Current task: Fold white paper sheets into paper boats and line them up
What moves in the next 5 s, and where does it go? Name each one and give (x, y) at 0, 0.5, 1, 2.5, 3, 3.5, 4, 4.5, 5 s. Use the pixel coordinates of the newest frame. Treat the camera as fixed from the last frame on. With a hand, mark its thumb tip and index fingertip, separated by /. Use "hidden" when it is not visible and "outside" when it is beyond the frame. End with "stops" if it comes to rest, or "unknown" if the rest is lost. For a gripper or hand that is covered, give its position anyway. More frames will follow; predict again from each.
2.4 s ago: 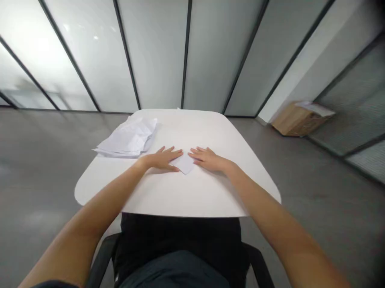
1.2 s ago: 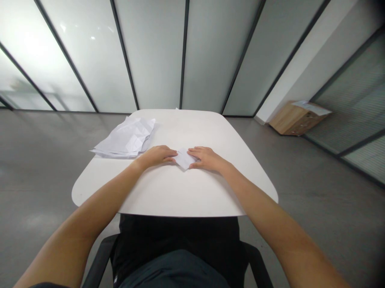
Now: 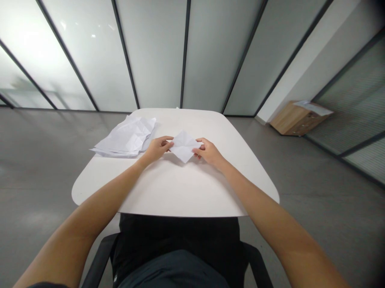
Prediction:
folded white paper: (185, 147) (184, 157) stops
left hand: (174, 144)/(174, 141) (175, 153)/(175, 152) (179, 158)/(179, 155) (175, 157)/(175, 159) (174, 154)/(176, 151) (174, 153)/(176, 153) (170, 156)/(176, 154) (171, 157)/(177, 155) (177, 153)/(176, 155)
right hand: (191, 150)/(193, 145) (195, 154)/(192, 152) (188, 157)/(185, 155) (193, 162)/(188, 157) (193, 154)/(192, 154) (194, 154)/(188, 148) (194, 154)/(189, 152) (196, 154)/(188, 152) (197, 154)/(191, 153)

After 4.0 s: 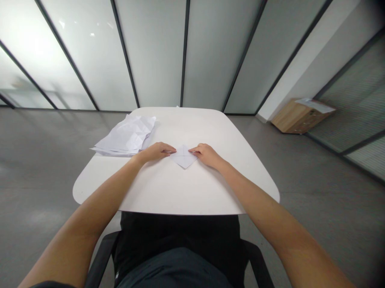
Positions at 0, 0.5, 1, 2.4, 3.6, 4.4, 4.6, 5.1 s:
left hand: (170, 155)/(176, 153) (170, 156)/(177, 154) (176, 151)/(176, 154) (181, 154)/(184, 152) (176, 152)/(182, 150) (174, 162)/(177, 152) (174, 161)/(177, 153) (173, 149)/(174, 151)

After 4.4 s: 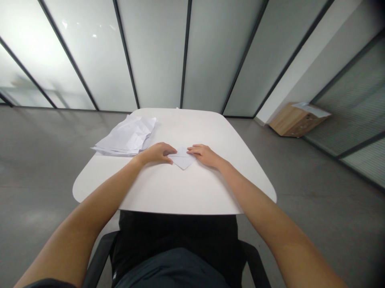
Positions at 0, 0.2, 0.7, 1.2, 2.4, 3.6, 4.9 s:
folded white paper: (182, 158) (182, 158) (183, 153) (184, 147) (182, 155) (182, 159) (187, 159)
left hand: (174, 162)/(177, 153) (174, 161)/(176, 153) (173, 150)/(174, 152) (175, 150)/(176, 150) (169, 153)/(174, 151) (178, 159)/(181, 160) (182, 159)/(182, 158)
right hand: (193, 154)/(186, 153) (191, 155)/(186, 153) (191, 159)/(185, 153) (193, 149)/(191, 153) (195, 154)/(192, 154) (187, 159)/(189, 156) (191, 147)/(189, 141)

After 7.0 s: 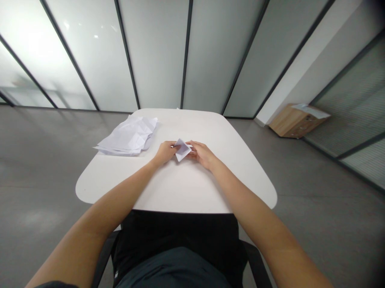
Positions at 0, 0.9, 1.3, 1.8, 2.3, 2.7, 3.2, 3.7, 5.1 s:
folded white paper: (182, 150) (187, 148) (186, 147) (184, 153) stops
left hand: (180, 147)/(182, 148) (187, 154)/(187, 141) (187, 153)/(186, 139) (179, 152)/(181, 149) (180, 160)/(180, 156) (180, 160)/(180, 157) (178, 152)/(181, 150) (179, 153)/(182, 152) (180, 155)/(182, 145)
right hand: (189, 142)/(186, 144) (189, 150)/(189, 139) (190, 148)/(190, 139) (189, 153)/(187, 150) (192, 155)/(187, 155) (193, 160)/(189, 156) (193, 155)/(190, 155) stops

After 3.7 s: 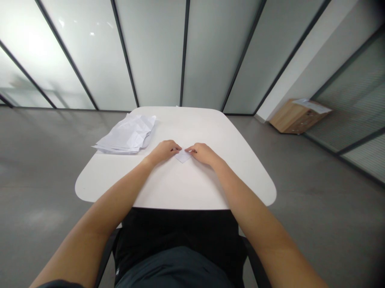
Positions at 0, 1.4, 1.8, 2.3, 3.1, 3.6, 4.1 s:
folded white paper: (182, 155) (183, 153) (183, 149) stops

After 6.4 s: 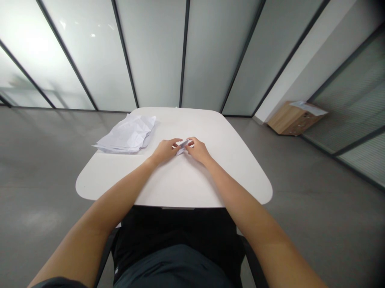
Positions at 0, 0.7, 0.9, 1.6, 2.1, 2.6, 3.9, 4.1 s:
left hand: (180, 147)/(183, 142) (184, 145)/(180, 142) (183, 146)/(180, 142) (185, 149)/(180, 142) (183, 143)/(181, 142) (183, 142)/(181, 144) (174, 136)/(172, 135) (174, 140)/(175, 141)

